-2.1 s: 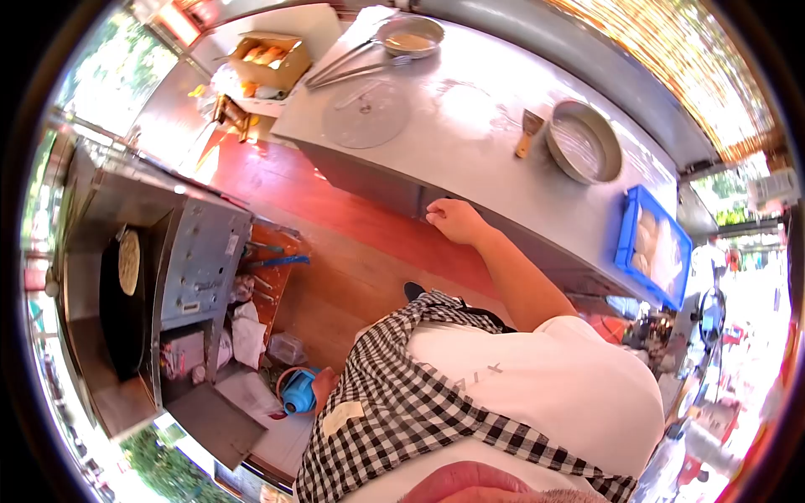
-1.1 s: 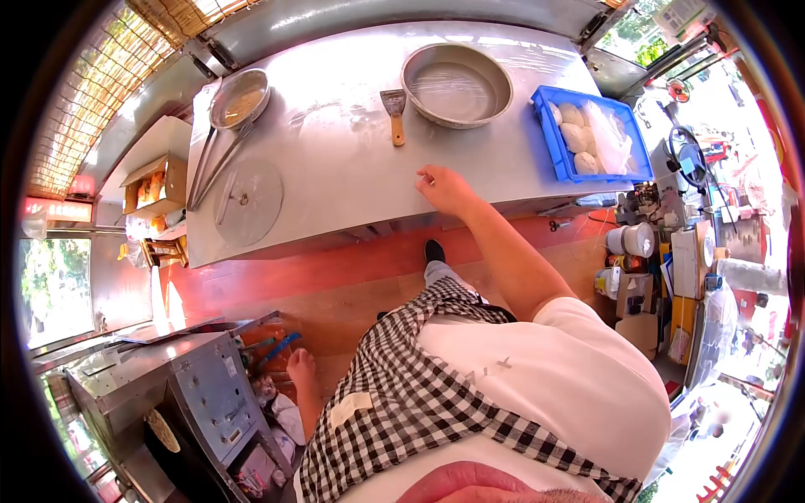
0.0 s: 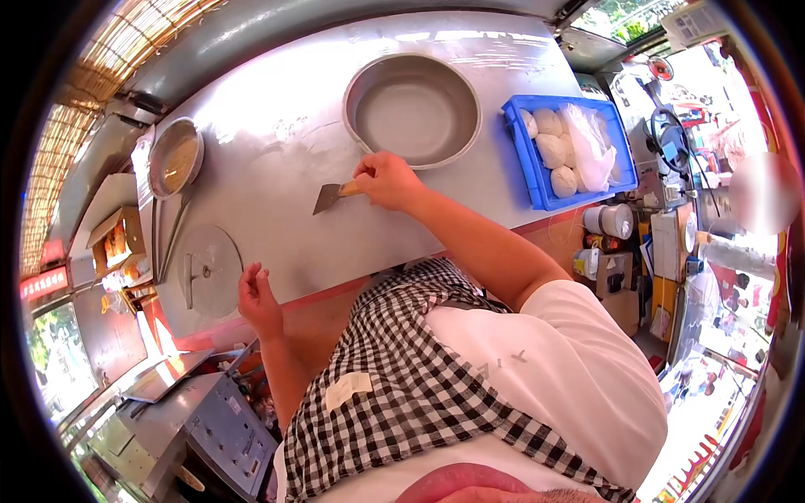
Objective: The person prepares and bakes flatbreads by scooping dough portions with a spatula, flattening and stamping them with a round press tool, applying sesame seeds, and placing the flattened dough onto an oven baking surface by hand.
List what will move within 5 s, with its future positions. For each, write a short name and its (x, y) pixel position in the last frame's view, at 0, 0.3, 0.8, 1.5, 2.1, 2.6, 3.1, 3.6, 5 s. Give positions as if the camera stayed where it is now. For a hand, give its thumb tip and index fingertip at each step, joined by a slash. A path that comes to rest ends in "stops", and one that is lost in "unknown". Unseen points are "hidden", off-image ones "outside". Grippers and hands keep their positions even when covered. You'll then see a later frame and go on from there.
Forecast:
metal scraper with wooden handle: (341, 191) (400, 132) (435, 139) (487, 114) (566, 124) (536, 120) (557, 112) (535, 118) (557, 114)
left hand: (258, 274)/(253, 264) (285, 207)/(282, 195) (405, 137)/(390, 128) (446, 106)/(446, 104) (507, 124)/(501, 122) (523, 136)/(516, 134) (522, 139)/(514, 136) (523, 137)/(514, 135) (541, 130)/(539, 119)
right hand: (358, 181)/(359, 181) (449, 138)/(441, 135) (462, 128)/(457, 128) (531, 110)/(523, 103) (589, 113)/(583, 113) (554, 107)/(551, 109) (573, 102)/(570, 100) (546, 109)/(540, 102) (568, 103)/(568, 102)

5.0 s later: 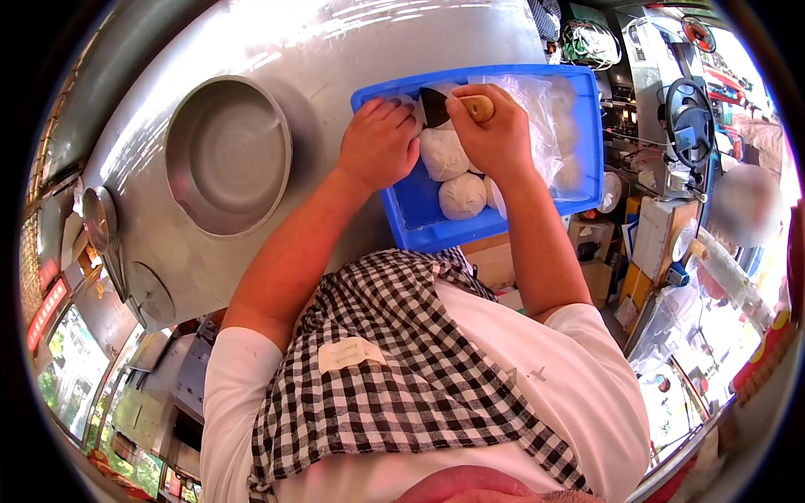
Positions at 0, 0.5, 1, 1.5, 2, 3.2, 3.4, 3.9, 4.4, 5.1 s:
metal scraper with wooden handle: (450, 107) (444, 108) (442, 110) (439, 109) (455, 103) (432, 117) (455, 116) (321, 135) (280, 136) (257, 147)
white dough portion: (402, 111) (400, 111) (399, 112) (399, 112) (401, 115) (389, 126) (399, 123) (276, 147) (231, 160) (244, 164)
left hand: (414, 140)/(414, 120) (413, 136)/(410, 122) (412, 135)/(408, 121) (412, 135)/(408, 124) (412, 134)/(408, 124) (404, 147)/(402, 125) (408, 149)/(397, 123) (262, 146)/(268, 127) (227, 172)/(220, 148) (239, 176)/(232, 163)
right hand: (453, 101)/(459, 96) (446, 104)/(452, 97) (443, 105)/(449, 98) (435, 103)/(442, 98) (460, 90)/(456, 90) (460, 110)/(462, 108) (492, 112)/(494, 111) (341, 141)/(357, 119) (279, 134)/(296, 122) (243, 142)/(261, 132)

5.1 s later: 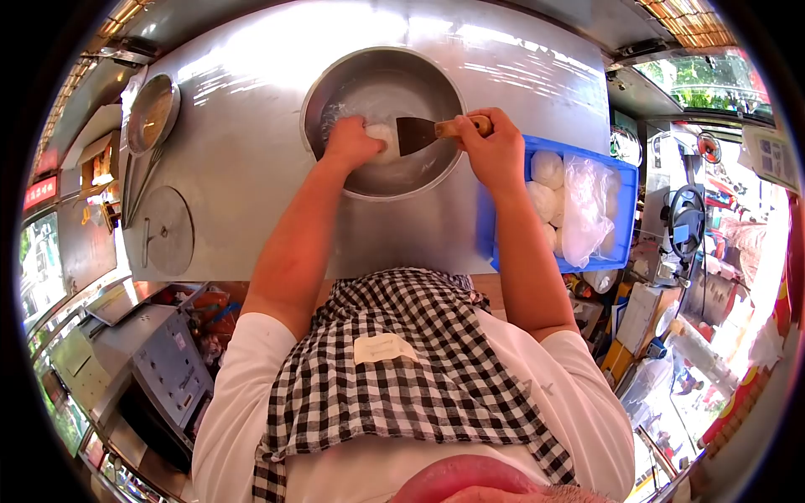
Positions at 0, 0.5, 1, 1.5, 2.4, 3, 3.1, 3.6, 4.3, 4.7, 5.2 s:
metal scraper with wooden handle: (438, 131) (478, 139) (462, 118) (305, 131) (269, 125) stops
white dough portion: (381, 141) (407, 158) (241, 158) (223, 167) (232, 171) (231, 175) (233, 173) (220, 172) (229, 173) stops
left hand: (380, 148)/(369, 134) (410, 172)/(406, 148) (224, 160)/(231, 148) (229, 156)/(214, 144) (248, 179)/(245, 153) (201, 201)/(192, 182) stops
right hand: (459, 120)/(467, 121) (509, 136)/(511, 137) (500, 114)/(501, 115) (307, 121)/(318, 119) (268, 137)/(280, 128) (204, 183)/(203, 153) (208, 186)/(205, 154) (190, 197)/(191, 169) (129, 122)/(133, 129) (134, 118)/(136, 127) (200, 168)/(204, 179)

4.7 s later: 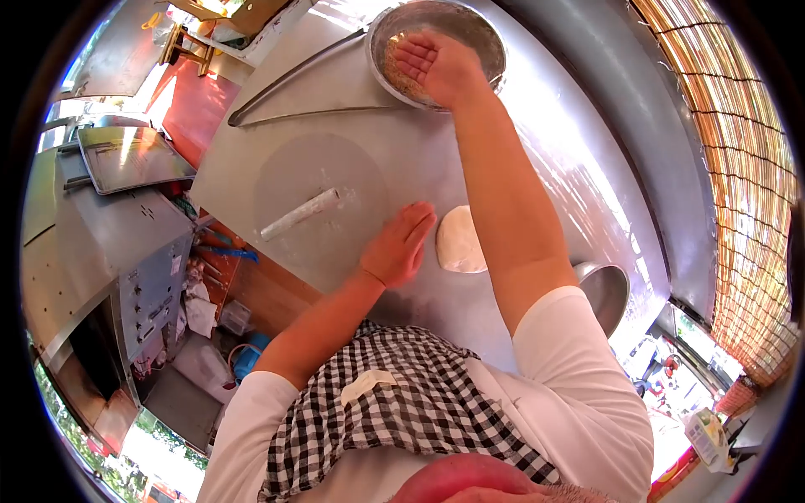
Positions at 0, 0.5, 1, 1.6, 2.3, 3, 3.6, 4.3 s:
left hand: (420, 241)/(432, 216) (422, 237)/(436, 216) (426, 238)/(437, 219) (498, 244)/(509, 215) (488, 262)/(507, 234) (472, 260)/(489, 221) (451, 297)/(472, 260) (445, 263)/(458, 225)
right hand: (428, 32)/(407, 39) (471, 227)/(454, 230) (494, 225)/(471, 221) (557, 274)/(535, 264) (541, 313)/(526, 306) (523, 294)/(507, 286) (513, 247)/(494, 240) (458, 249)/(488, 220)

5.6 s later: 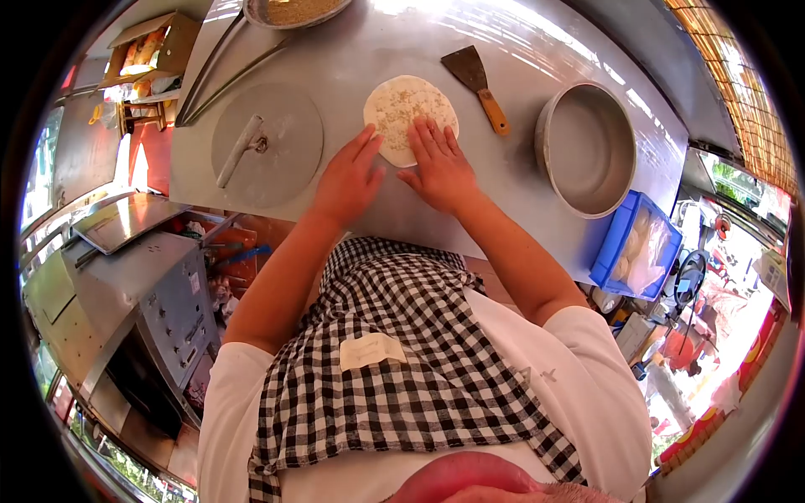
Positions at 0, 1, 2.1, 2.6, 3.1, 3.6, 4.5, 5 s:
metal scraper with wooden handle: (479, 88) (479, 88) (479, 88) (479, 88) (479, 88) (479, 88) (479, 88) (505, 71)
round metal press with bar handle: (267, 143) (267, 143) (267, 143) (267, 143) (267, 143) (267, 143) (266, 145) (334, 117)
left hand: (381, 171)/(380, 138) (444, 132)/(448, 88) (427, 196)/(430, 149) (390, 150)/(376, 103) (339, 129)/(321, 91) (249, 151)/(226, 137) (250, 145)/(238, 152) (326, 123)/(304, 119)
right hand: (400, 171)/(416, 127) (485, 151)/(488, 135) (460, 141)/(456, 135) (438, 103)/(419, 105) (423, 89)/(407, 95) (570, 115)/(577, 108) (447, 95)/(442, 95) (498, 71)/(506, 71)

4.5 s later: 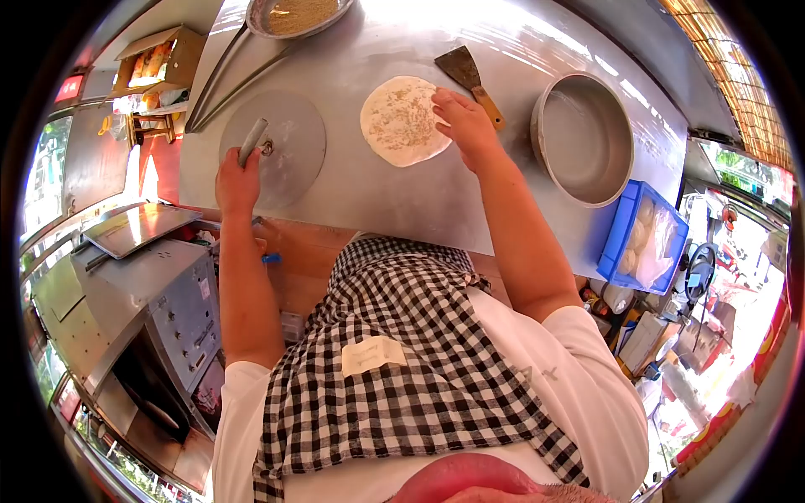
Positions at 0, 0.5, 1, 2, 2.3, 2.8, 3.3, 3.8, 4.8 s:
metal scraper with wooden handle: (473, 86) (496, 68) stops
round metal press with bar handle: (272, 148) (334, 118) (413, 120) (405, 118) stops
left hand: (256, 148)/(245, 155) (325, 121)/(305, 119) (414, 114)/(404, 101) (392, 100)/(393, 67) (396, 101)/(393, 68) (395, 101)/(395, 68) (398, 109)/(403, 80) (399, 103)/(408, 75) (408, 109)/(403, 67)
right hand: (439, 91)/(436, 93) (487, 66)/(498, 68) (491, 122)/(504, 109) (414, 99)/(427, 70) (416, 95)/(432, 66) (415, 93)/(436, 65) (421, 104)/(438, 75) (419, 109)/(439, 76) (418, 99)/(440, 73)

